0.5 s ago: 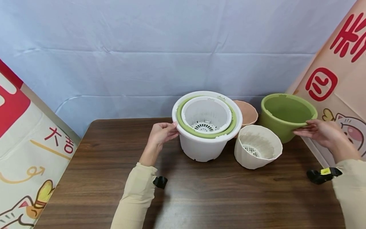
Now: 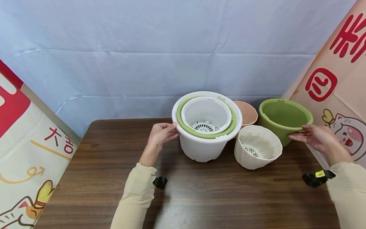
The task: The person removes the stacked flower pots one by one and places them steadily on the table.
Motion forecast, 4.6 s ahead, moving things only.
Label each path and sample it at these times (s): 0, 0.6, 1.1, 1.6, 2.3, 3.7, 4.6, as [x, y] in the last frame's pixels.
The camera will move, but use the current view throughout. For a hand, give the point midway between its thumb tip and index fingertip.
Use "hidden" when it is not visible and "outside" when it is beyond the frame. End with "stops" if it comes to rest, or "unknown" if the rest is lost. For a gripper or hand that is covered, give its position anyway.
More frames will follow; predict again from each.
small green plastic flower pot: [284, 120] [283, 120] [282, 119] [280, 117] [279, 114] stops
right hand: [305, 127] [302, 128] [298, 126] [296, 127] [296, 129] [298, 123] [285, 115]

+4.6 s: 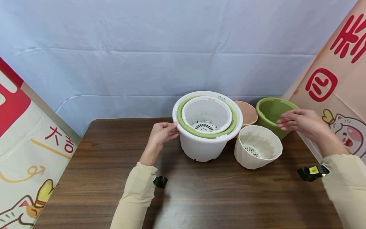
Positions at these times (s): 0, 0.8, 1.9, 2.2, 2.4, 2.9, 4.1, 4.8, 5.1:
left hand: [182, 124] [182, 124] [182, 124] [182, 124] [182, 124] [182, 124] [182, 124] [176, 118] [173, 114]
right hand: [286, 115] [266, 117] [247, 120] [245, 123] [245, 124] stops

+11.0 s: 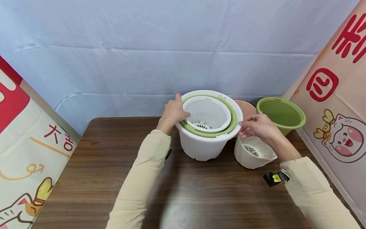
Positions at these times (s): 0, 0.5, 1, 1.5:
left hand: [188, 104] [184, 106] [182, 104] [185, 113]

